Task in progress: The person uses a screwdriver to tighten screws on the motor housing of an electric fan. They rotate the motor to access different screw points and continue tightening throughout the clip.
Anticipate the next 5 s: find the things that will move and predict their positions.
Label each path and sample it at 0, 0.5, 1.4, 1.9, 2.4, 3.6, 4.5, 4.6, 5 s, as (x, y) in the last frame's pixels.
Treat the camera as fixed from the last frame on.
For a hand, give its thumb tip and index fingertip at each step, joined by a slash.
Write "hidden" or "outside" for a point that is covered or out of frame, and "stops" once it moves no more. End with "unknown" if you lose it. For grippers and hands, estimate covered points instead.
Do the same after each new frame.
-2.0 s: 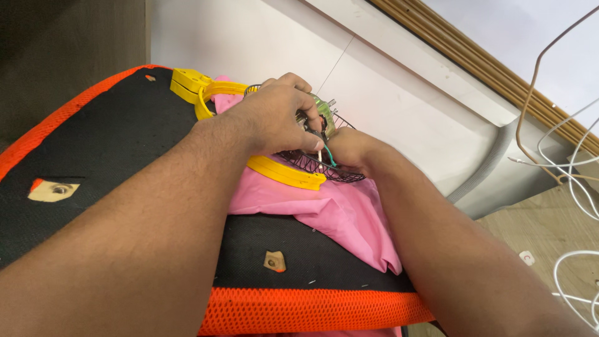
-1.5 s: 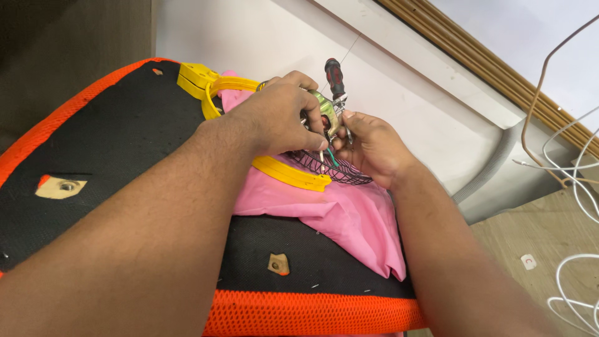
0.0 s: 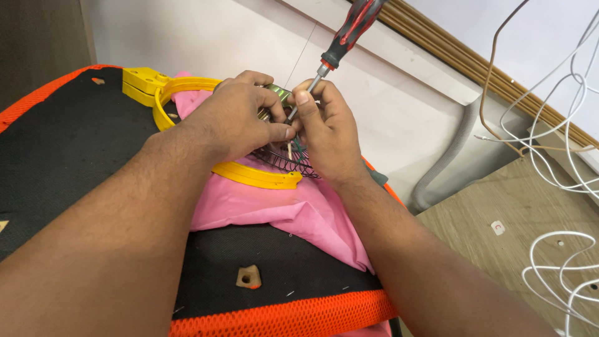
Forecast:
red and black screwdriver: (333, 55) (313, 53) (344, 67) stops
left hand: (288, 138)/(278, 124) (287, 143)/(279, 128) (280, 148)/(281, 128) (281, 149)/(282, 126) (282, 148)/(281, 128) (278, 150)/(280, 124) (277, 141)/(282, 125) stops
right hand: (302, 95)/(295, 101) (291, 96)/(296, 102) (308, 96)/(305, 97) (302, 99)/(309, 105) (309, 94)/(305, 97) (305, 96)/(308, 101) (313, 98)/(298, 89) (310, 98)/(303, 97) (313, 97)/(305, 98)

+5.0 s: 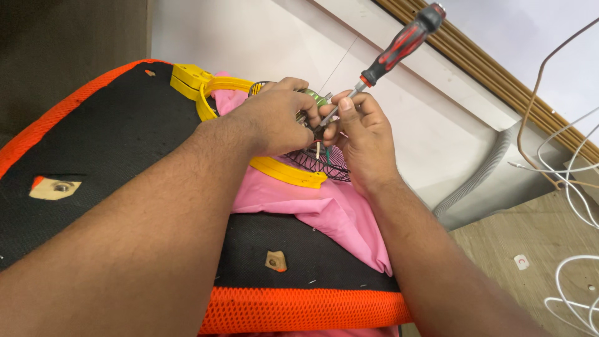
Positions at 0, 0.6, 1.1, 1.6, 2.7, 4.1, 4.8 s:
right hand: (346, 99)/(336, 101) (338, 103)/(334, 104) (335, 101)/(331, 107) (342, 99)/(330, 104) (333, 104)/(330, 110) (337, 104)/(328, 108) (341, 104)/(327, 102)

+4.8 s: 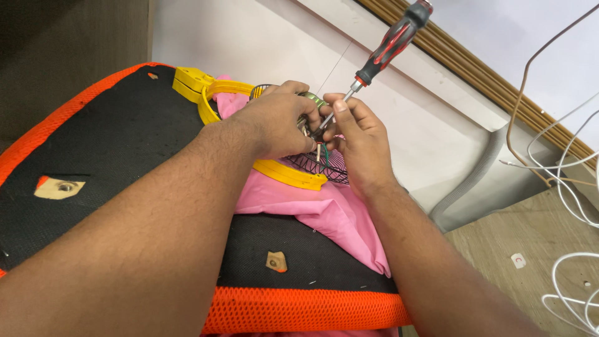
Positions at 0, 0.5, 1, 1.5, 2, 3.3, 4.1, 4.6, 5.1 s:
right hand: (340, 105)/(326, 104) (339, 109)/(328, 99) (341, 107)/(328, 101) (334, 107)/(322, 108) (337, 108)/(326, 108) (334, 108)/(329, 113) (332, 109)/(329, 113) (330, 107)/(332, 115) (329, 110)/(335, 118)

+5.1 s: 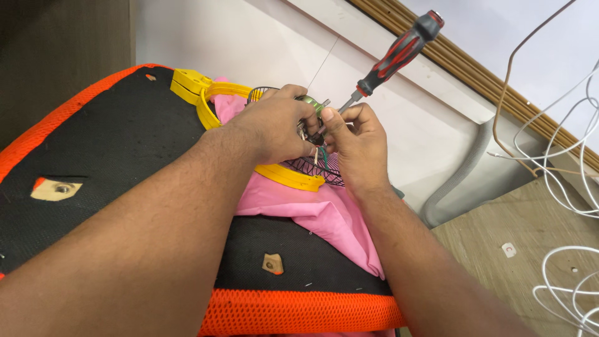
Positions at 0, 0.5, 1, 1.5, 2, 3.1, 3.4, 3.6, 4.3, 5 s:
red and black screwdriver: (372, 81) (369, 80) (367, 75) (373, 80) (374, 85) (367, 77) (369, 78) (370, 78) (343, 68) (338, 73)
right hand: (328, 112)/(334, 120) (327, 114)/(332, 119) (330, 114)/(325, 115) (329, 114)/(333, 120) (331, 113)/(333, 122) (334, 115)/(323, 112) (331, 112)/(327, 116) (336, 113)/(327, 108) (322, 105)/(315, 109) (322, 111)/(316, 113)

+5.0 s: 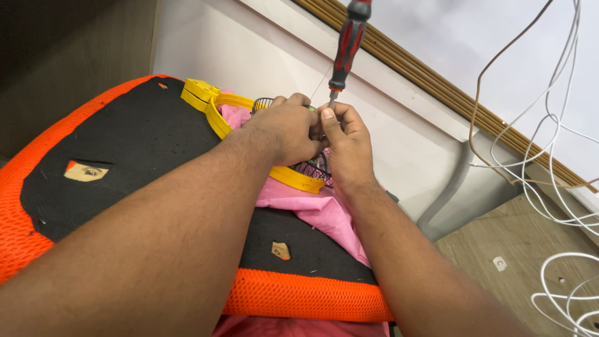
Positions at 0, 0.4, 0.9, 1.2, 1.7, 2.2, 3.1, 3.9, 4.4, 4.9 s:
red and black screwdriver: (339, 78) (349, 81) (352, 87) (363, 90) (360, 91) (365, 91) (363, 91) (359, 89) (365, 92) (363, 92)
left hand: (324, 149)/(312, 136) (320, 157)/(315, 137) (321, 155)/(314, 137) (315, 155)/(311, 142) (312, 148)/(307, 142) (309, 151)/(307, 139) (306, 150)/(308, 139) stops
right hand: (326, 110)/(319, 112) (327, 113)/(328, 115) (328, 116)/(332, 118) (338, 114)/(331, 109) (337, 113)/(321, 111) (340, 114)/(326, 114) (330, 116)/(325, 120) stops

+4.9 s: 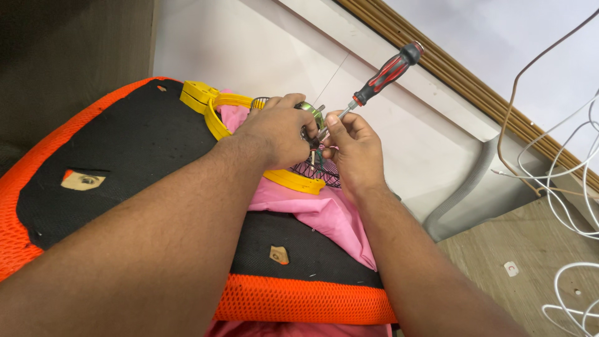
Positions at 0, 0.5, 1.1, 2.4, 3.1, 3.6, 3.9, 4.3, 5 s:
red and black screwdriver: (366, 93) (361, 91) (363, 98) (377, 99) (372, 96) (370, 95) (366, 93) (355, 87) (364, 91)
right hand: (333, 118)/(329, 121) (330, 120)/(326, 117) (333, 118)/(325, 123) (349, 116)/(342, 123) (341, 115)/(333, 121) (340, 115)/(331, 120) (330, 117)/(328, 119) (328, 116)/(324, 120) (336, 116)/(330, 118)

